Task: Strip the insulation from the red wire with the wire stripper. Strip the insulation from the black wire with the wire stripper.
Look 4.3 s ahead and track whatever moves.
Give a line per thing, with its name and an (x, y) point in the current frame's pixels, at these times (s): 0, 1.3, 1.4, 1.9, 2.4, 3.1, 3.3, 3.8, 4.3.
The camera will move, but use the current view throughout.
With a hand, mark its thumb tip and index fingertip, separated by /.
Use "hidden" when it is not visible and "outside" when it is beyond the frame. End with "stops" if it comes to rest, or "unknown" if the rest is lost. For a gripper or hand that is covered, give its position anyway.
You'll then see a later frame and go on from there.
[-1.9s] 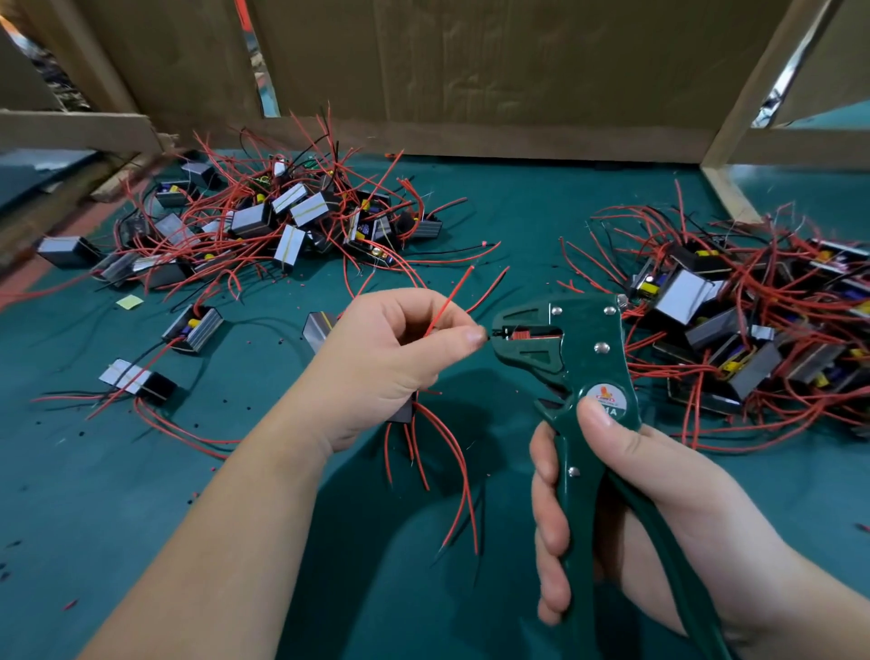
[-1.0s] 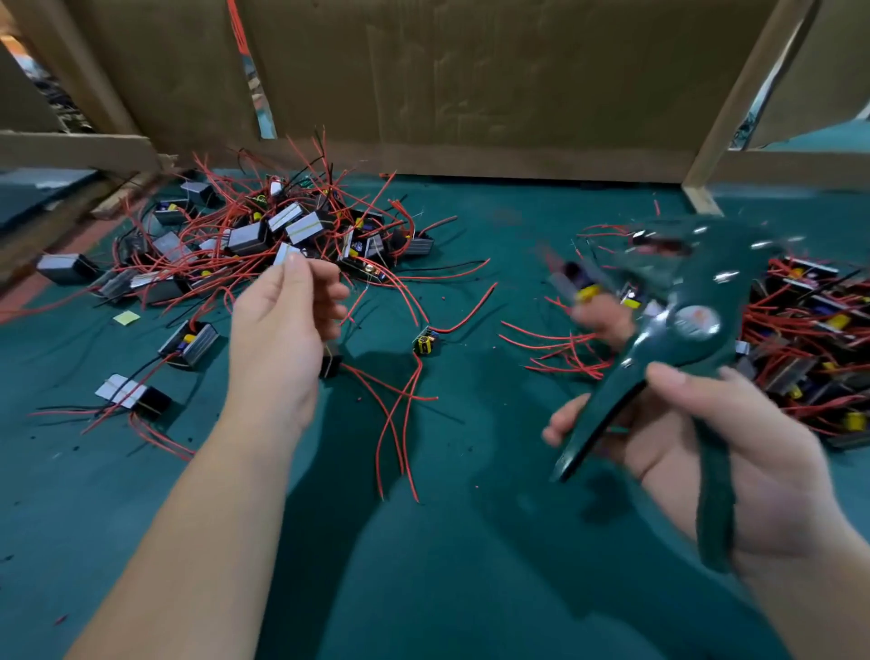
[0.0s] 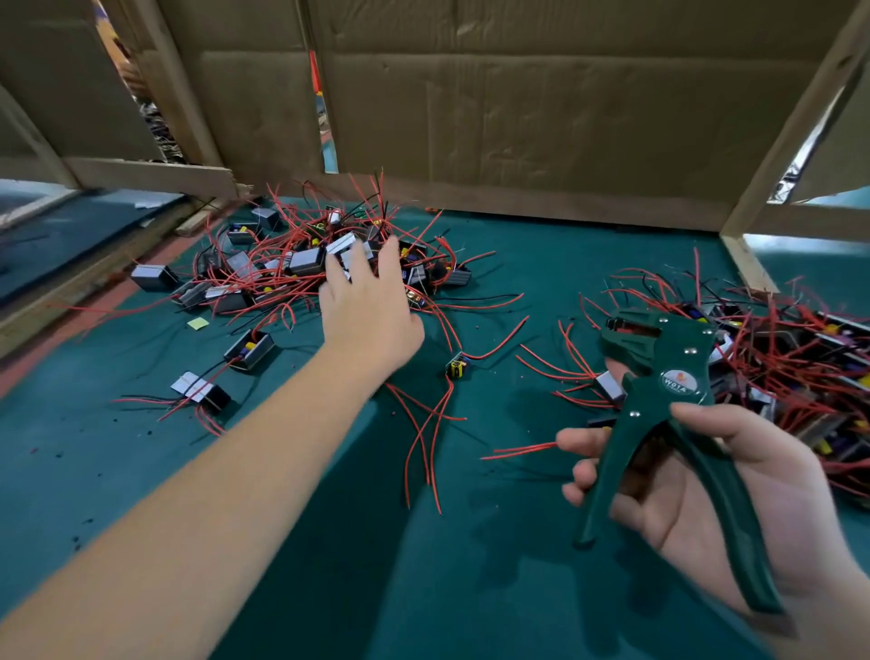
green wire stripper: (666, 397) (638, 417) (634, 418) (621, 414) (623, 414) (590, 434) (616, 426) (665, 402) (640, 411)
small grey module with red and black wires: hidden (392, 282) (390, 292) (418, 308) (424, 324) (417, 331) (426, 337) (494, 396) (505, 443)
left hand: (409, 309)/(386, 232) (429, 291)/(404, 259) (428, 312)/(390, 250) (463, 277)/(436, 277) (466, 324)/(453, 296) (484, 339)/(460, 311) (499, 346)/(468, 319) (492, 440)/(515, 372) (509, 342)/(525, 437)
right hand: (709, 435)/(611, 406) (658, 464)/(591, 448) (653, 463)/(588, 451) (654, 456)/(568, 431) (647, 449)/(542, 379) (596, 478)/(502, 414) (604, 488)/(523, 430) (641, 446)/(562, 380) (618, 462)/(542, 392)

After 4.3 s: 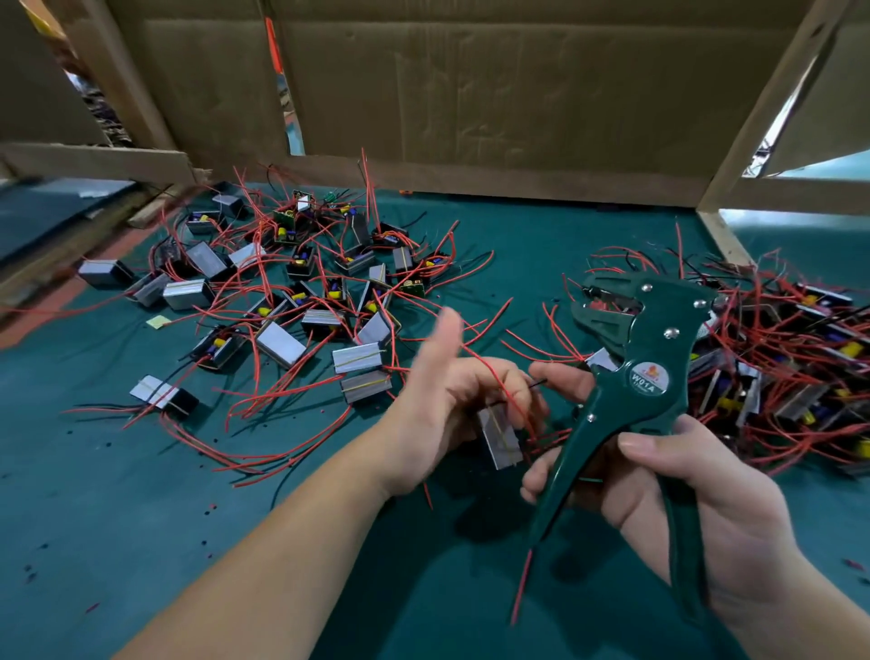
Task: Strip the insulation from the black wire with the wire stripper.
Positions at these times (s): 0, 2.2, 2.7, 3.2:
green wire stripper: (639, 395) hidden hidden (611, 427)
small grey module with red and black wires: (499, 435) hidden (408, 347) (414, 349)

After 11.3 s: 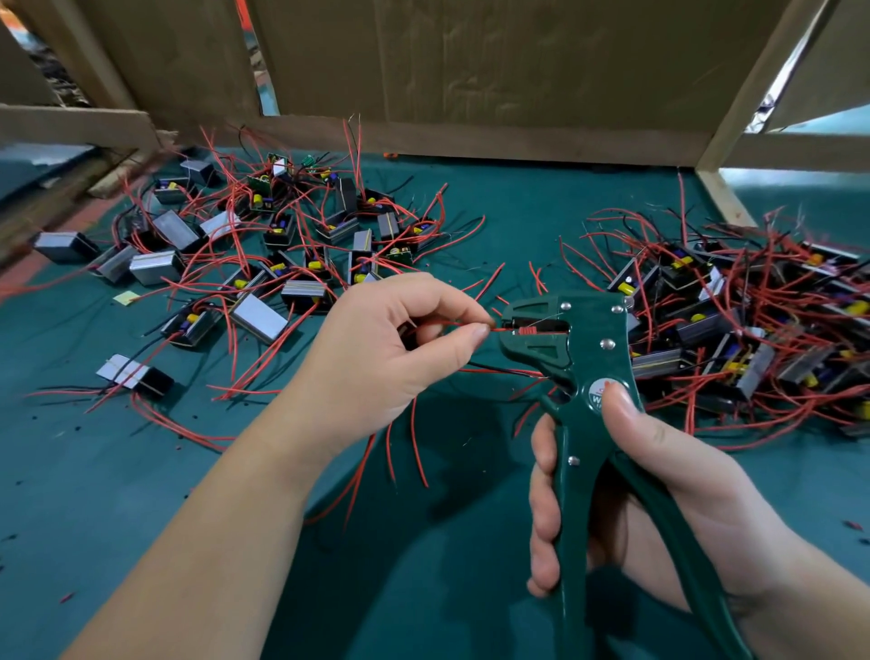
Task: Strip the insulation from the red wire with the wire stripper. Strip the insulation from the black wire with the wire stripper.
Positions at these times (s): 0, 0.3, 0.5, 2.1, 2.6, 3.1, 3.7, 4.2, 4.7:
green wire stripper: hidden (617, 394) (628, 376) (690, 342) (653, 362) (611, 386) (606, 388) (612, 398) (619, 408)
small grey module with red and black wires: hidden hidden (345, 345) (375, 334) (429, 317) (446, 375) (426, 320) (417, 327) (417, 327)

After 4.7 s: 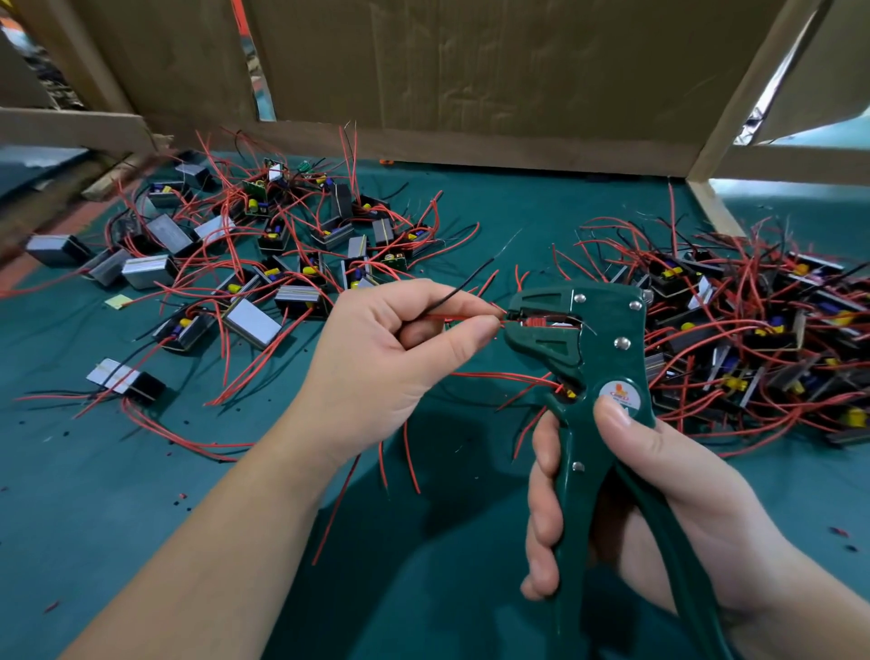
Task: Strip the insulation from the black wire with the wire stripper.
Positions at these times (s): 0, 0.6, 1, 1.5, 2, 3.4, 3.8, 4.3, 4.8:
green wire stripper: (609, 415) (628, 379) (587, 412) (591, 401) (589, 412) (606, 385) (584, 402) (693, 331) hidden
small grey module with red and black wires: (412, 333) (422, 370) (412, 429) (432, 394) (423, 351) (441, 346) (492, 353) (601, 333) (737, 308)
left hand: (499, 326)/(500, 322) (445, 279)/(498, 302) (487, 328)/(502, 393) (472, 336)/(489, 312) (485, 328)/(495, 331) (464, 335)/(450, 316) (508, 354)/(461, 323) (342, 328)/(319, 259) unknown
right hand: (580, 414)/(527, 470) (640, 370)/(549, 403) (576, 413)/(498, 445) (611, 414)/(521, 433) (592, 440)/(518, 451) (620, 405)/(518, 402) (548, 384)/(488, 362) (677, 342)/(589, 315) unknown

